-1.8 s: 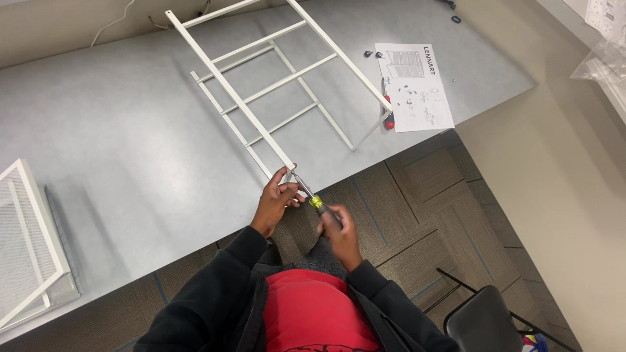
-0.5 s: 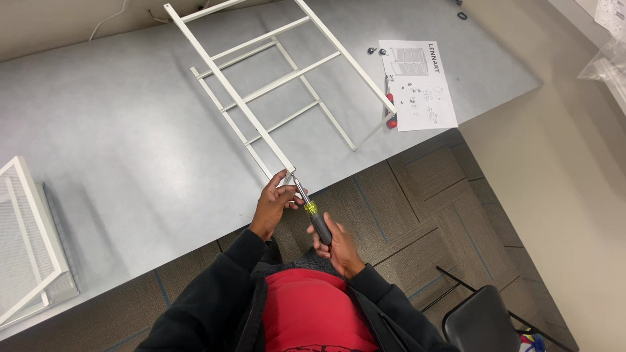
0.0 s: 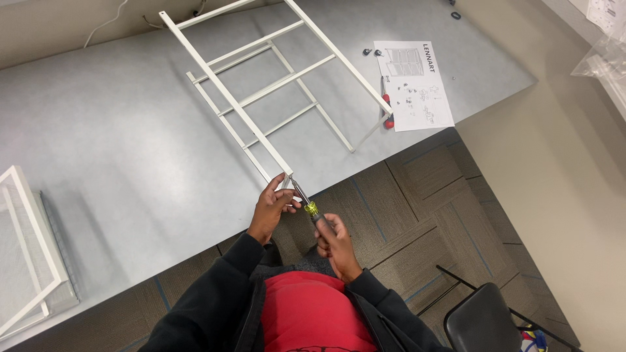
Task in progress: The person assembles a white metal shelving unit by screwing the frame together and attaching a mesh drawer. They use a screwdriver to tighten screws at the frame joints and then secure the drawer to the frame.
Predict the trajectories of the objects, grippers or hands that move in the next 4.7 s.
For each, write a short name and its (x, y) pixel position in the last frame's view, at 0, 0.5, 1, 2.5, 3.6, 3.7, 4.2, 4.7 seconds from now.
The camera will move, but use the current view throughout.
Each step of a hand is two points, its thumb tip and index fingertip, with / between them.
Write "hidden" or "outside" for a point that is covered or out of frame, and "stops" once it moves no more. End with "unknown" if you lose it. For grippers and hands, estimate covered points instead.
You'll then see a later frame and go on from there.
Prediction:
white metal shelving frame: (276, 92) (275, 92) (274, 92) (272, 90) (251, 95) (251, 95) (248, 97) (246, 93)
yellow and black screwdriver: (312, 209) (311, 208) (309, 208) (365, 187) (415, 140) (414, 141) (401, 149) (403, 142)
left hand: (291, 196)/(285, 175) (290, 194)/(287, 176) (288, 196)/(286, 178) (316, 211)/(318, 208) (367, 145)/(357, 129) (366, 143)/(356, 128) (370, 145)/(363, 130) (369, 141)/(364, 125)
right hand: (320, 220)/(319, 220) (322, 219)/(321, 223) (325, 217)/(307, 231) (366, 203)/(364, 204) (392, 169)/(397, 161) (392, 168)/(397, 159) (386, 173)/(389, 172) (389, 160)/(385, 161)

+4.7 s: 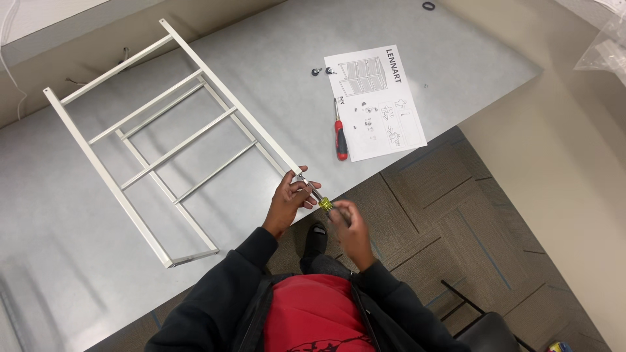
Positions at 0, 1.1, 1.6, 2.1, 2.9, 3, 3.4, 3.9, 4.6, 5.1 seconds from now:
white metal shelving frame: (174, 149) (172, 153) (184, 146) (184, 146) (194, 145) (197, 145) (199, 142) (202, 148) (181, 150) (168, 143)
yellow and black screwdriver: (326, 204) (338, 196) (336, 146) stops
left hand: (309, 189)/(306, 168) (296, 197)/(291, 179) (275, 237)/(275, 229) (273, 246)/(273, 239) (193, 261)/(190, 246) (174, 265)/(175, 247) (143, 208)/(140, 196) (110, 144)/(119, 148) outside/(8, 127) outside
right hand: (333, 209)/(334, 206) (345, 206)/(341, 199) (338, 156)/(334, 147) (331, 160)/(327, 146) (307, 200)/(301, 204) (315, 184)/(308, 188) (278, 149)/(274, 142) (285, 174)/(285, 171) (299, 225)/(298, 216) (277, 203)/(279, 188)

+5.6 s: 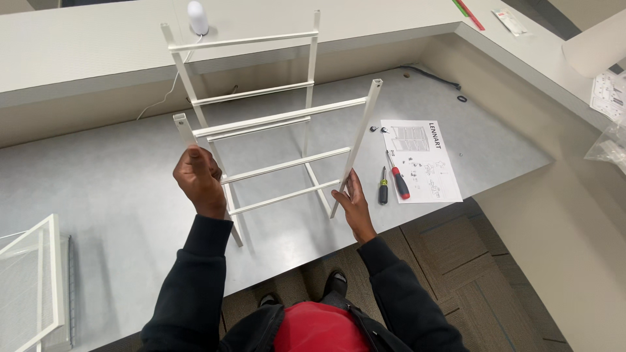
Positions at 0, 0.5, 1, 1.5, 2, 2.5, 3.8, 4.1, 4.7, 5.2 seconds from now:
white mesh top panel: (24, 284) (24, 284) (24, 284) (24, 284) (24, 284) (24, 284) outside (117, 196) (265, 170) (282, 112)
left hand: (189, 146)/(212, 168) (196, 169)/(218, 189) (198, 170)/(218, 190) (202, 173)/(220, 189) (200, 184)/(220, 188) (198, 303)/(197, 295) (46, 342)/(24, 331) (73, 320)/(69, 293) (77, 231)/(129, 219) (170, 143)/(165, 113)
right hand: (331, 192)/(351, 169) (324, 188)/(347, 166) (322, 197)/(344, 175) (316, 214)/(333, 193) (323, 235)/(328, 216) (292, 289)/(286, 274) (216, 292)/(215, 280) (221, 281)/(214, 252) (305, 280)/(304, 267) (289, 183)/(306, 154)

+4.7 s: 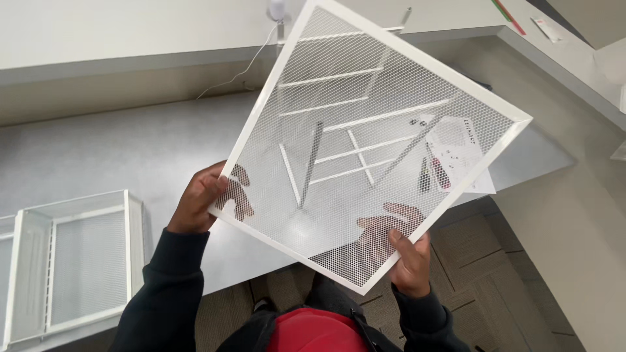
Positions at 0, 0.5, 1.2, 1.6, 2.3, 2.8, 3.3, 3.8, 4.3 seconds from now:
white mesh top panel: (364, 142) (388, 89) (373, 66) (370, 72) (366, 75) (371, 71) (363, 76) (363, 74) (358, 70)
left hand: (226, 178)/(251, 176) (301, 107)/(290, 81) (290, 47)/(288, 34) (290, 50)/(292, 45) (292, 88)/(288, 77) (305, 79)/(292, 73) (284, 95)/(282, 86) (316, 144)/(317, 129) (289, 152)/(301, 161)
right hand: (385, 248)/(390, 234) (402, 150)/(413, 126) (367, 123)/(379, 103) (368, 121)/(371, 107) (407, 132)/(408, 120) (478, 93)/(472, 93) (472, 88)/(461, 88) (467, 79)/(456, 81) (462, 77)/(454, 80)

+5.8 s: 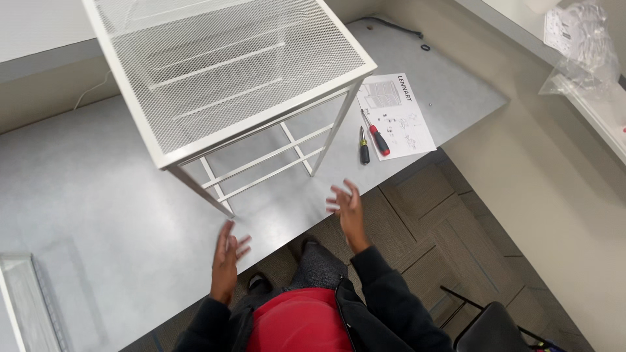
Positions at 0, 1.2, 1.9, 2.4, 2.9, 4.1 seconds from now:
yellow and black screwdriver: (363, 146) (363, 146) (369, 145) (403, 134) (409, 124) (402, 128)
left hand: (231, 238)/(229, 220) (326, 199)/(329, 200) (324, 205)/(324, 205) (319, 214)/(320, 212) (317, 217)/(318, 218) (314, 223)/(314, 222)
right hand: (340, 189)/(345, 180) (360, 164)/(363, 160) (365, 156)/(368, 152) (400, 143)/(406, 139) (388, 137)/(395, 131) (370, 146)/(372, 140)

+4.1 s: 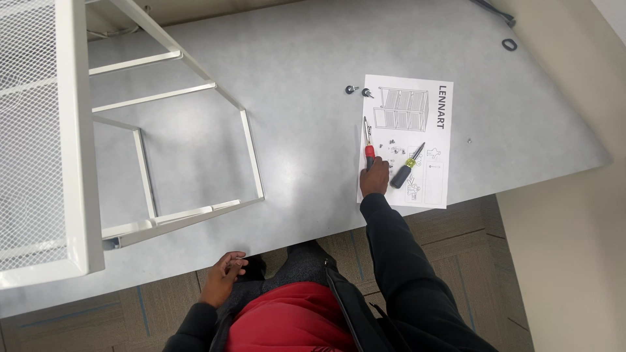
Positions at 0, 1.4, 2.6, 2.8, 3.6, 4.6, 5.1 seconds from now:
red and black screwdriver: (370, 153) (309, 220) (235, 322) (230, 332) (215, 341) (236, 283) (227, 285)
small metal screw: hidden hidden (116, 337) (114, 340) (194, 276) (198, 204) (190, 208)
left hand: (240, 260)/(246, 256) (285, 254)/(293, 244) (98, 340)/(122, 323) (97, 343)/(123, 325) (94, 325)/(87, 273) (152, 222)/(147, 204) (148, 227)/(146, 204)
right hand: (367, 170)/(372, 163) (289, 252)/(299, 242) (220, 339)/(230, 318) outside/(227, 324) outside/(201, 343) (228, 316)/(219, 289) (215, 316)/(208, 289)

